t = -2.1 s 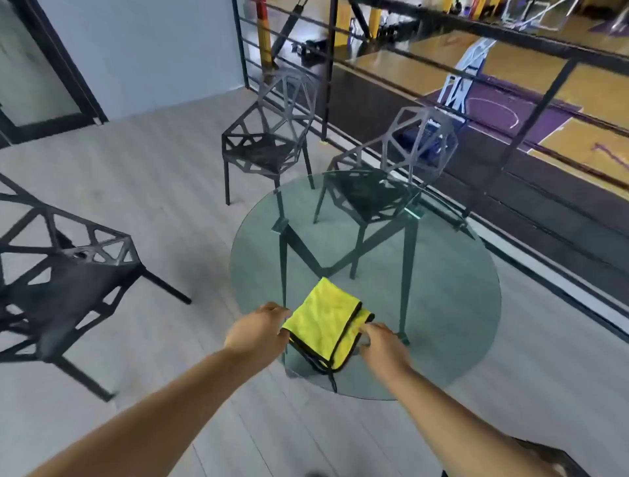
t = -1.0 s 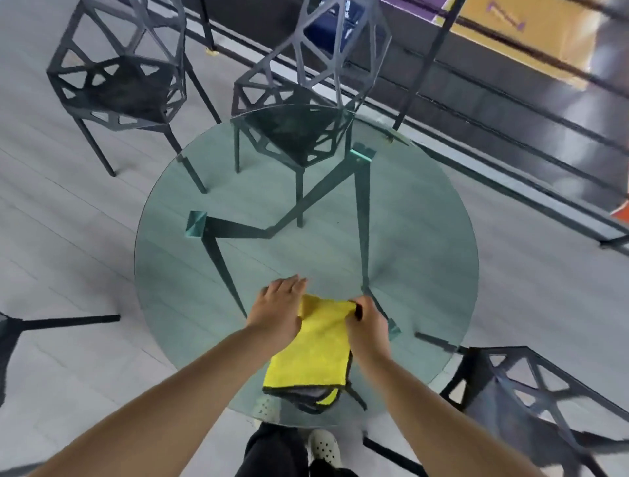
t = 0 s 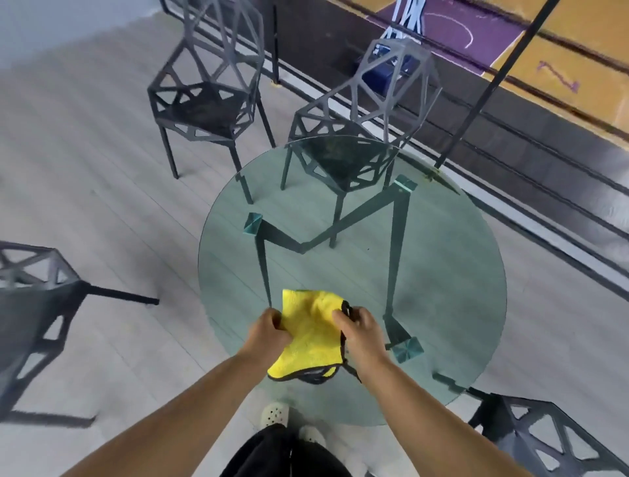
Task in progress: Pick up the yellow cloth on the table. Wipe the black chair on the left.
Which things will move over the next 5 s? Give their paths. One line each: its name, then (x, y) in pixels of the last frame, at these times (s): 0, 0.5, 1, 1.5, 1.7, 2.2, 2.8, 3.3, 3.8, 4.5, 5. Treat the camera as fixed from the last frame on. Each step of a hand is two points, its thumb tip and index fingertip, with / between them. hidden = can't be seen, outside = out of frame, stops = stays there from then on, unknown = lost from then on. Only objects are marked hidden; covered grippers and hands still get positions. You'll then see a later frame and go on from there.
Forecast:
yellow cloth with black trim: (310, 334) (160, 393) outside outside outside outside outside outside outside outside outside
left hand: (287, 338)/(287, 322) (131, 423)/(125, 403) outside outside outside outside outside outside outside outside outside
right hand: (334, 313)/(340, 318) (218, 344)/(212, 322) outside outside outside outside outside outside outside (31, 345)/(2, 349) outside

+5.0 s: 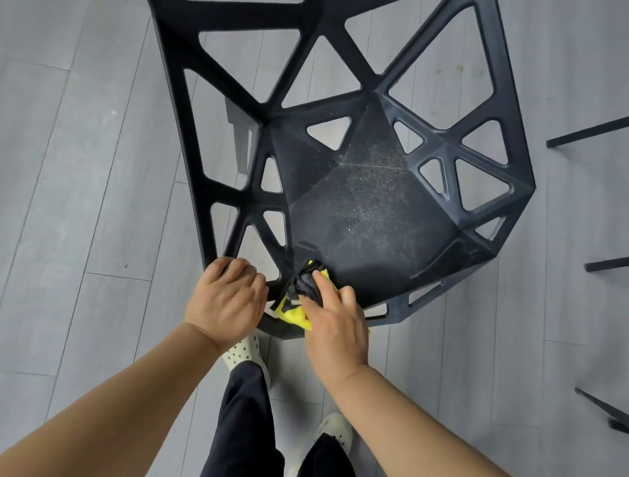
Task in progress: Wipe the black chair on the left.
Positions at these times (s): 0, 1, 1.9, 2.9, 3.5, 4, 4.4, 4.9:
yellow cloth with black trim: (300, 295) (383, 281) (436, 269) (323, 328) (494, 300) (458, 269) (437, 226) (392, 201)
left hand: (261, 275)/(243, 286) (261, 286)/(259, 270) (296, 284)/(287, 264) (272, 284)/(294, 258) (282, 282)/(286, 262) (285, 281)/(283, 266) (287, 279)/(282, 268) (282, 282)/(278, 278)
right hand: (311, 331)/(298, 305) (403, 317)/(388, 296) (443, 287)/(436, 273) (321, 357)/(319, 353) (497, 324)/(491, 302) (467, 299)/(454, 287) (445, 245)/(436, 224) (415, 218)/(397, 201)

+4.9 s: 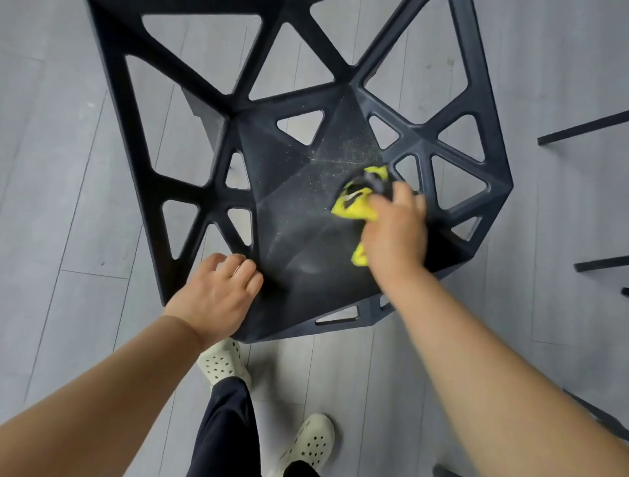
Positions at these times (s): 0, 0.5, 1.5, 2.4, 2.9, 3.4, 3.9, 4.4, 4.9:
yellow cloth with black trim: (362, 199) (308, 204) (305, 187) (291, 189) (264, 137) (276, 159) (276, 156) (274, 284) (282, 326)
left hand: (242, 284)/(241, 279) (243, 284)/(241, 282) (244, 264)/(237, 240) (247, 264)/(228, 225) (186, 270)/(171, 234) (181, 272)/(180, 252) (183, 224)/(197, 223) (182, 225)/(193, 215) (188, 224)/(196, 210)
right hand: (385, 217)/(368, 200) (323, 203)/(317, 200) (318, 188)/(309, 175) (298, 186)/(298, 193) (273, 147)/(273, 138) (281, 167)/(280, 157) (282, 167)/(281, 160) (266, 287)/(291, 289) (274, 324)/(283, 335)

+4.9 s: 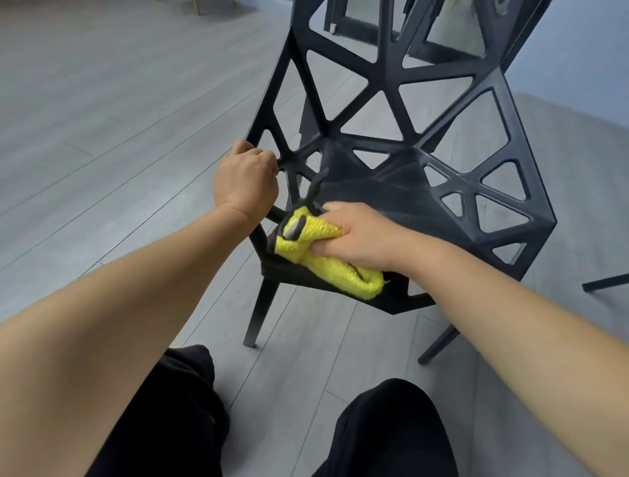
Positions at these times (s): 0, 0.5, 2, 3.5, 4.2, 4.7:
yellow cloth with black trim: (314, 246) (300, 279) (373, 250) (386, 174) (338, 142) (428, 135)
left hand: (263, 159)/(270, 161) (270, 165)/(276, 168) (336, 170)/(350, 183) (266, 173)/(278, 176) stops
right hand: (306, 245)/(313, 253) (321, 302)/(315, 293) (376, 248)/(367, 220) (370, 178)/(378, 153) (343, 148)/(329, 122) (422, 139)/(415, 122)

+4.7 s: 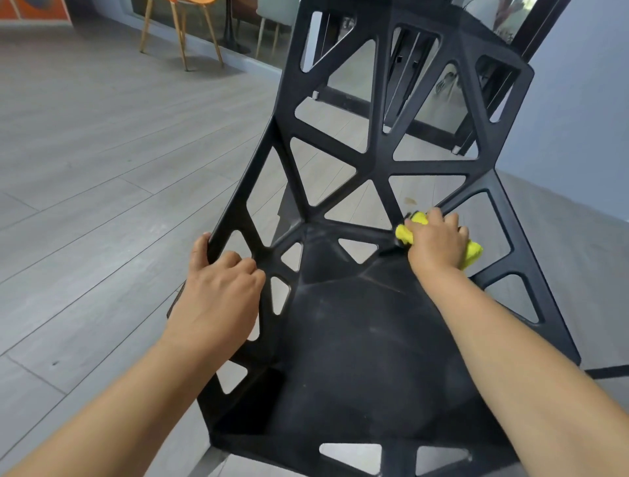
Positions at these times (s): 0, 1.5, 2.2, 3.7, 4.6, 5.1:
yellow cloth with black trim: (423, 234) (466, 383) (354, 470) (289, 369) (251, 401) (169, 315)
left hand: (236, 291)/(242, 298) (265, 312)/(271, 310) (303, 335)/(324, 329) (236, 314)/(261, 298) (161, 325)/(165, 291) (61, 311)/(106, 257)
right hand: (417, 238)/(409, 218) (513, 413)/(455, 366) outside/(310, 454) (312, 363)/(276, 325) (264, 461)/(244, 398) (205, 327)/(146, 299)

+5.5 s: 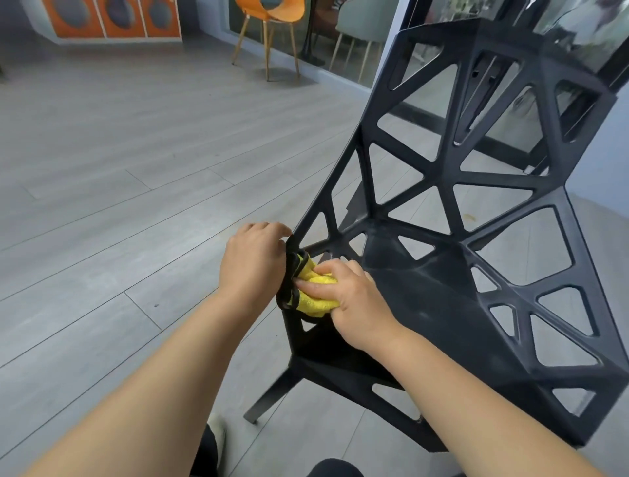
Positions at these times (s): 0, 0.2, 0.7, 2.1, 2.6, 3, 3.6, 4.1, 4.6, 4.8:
yellow cloth with black trim: (308, 287) (363, 303) (326, 252) (353, 182) (305, 216) (304, 218) (366, 106) (374, 202) (364, 241) (359, 263)
left hand: (271, 238)/(286, 224) (281, 235)/(293, 235) (296, 226)/(295, 231) (289, 223)/(293, 237) (277, 221)/(268, 209) (291, 223)/(275, 210) (309, 233)/(294, 211) (298, 239)/(294, 221) (297, 258)/(298, 215) (302, 264)/(309, 221)
right hand: (335, 294)/(295, 278) (390, 300)/(345, 293) (337, 256)/(318, 251) (362, 190)/(358, 156) (311, 240)/(299, 195) (309, 239)/(295, 205) (380, 124)/(368, 93) (379, 209)/(380, 197) (372, 245)/(365, 227) (369, 265)/(354, 256)

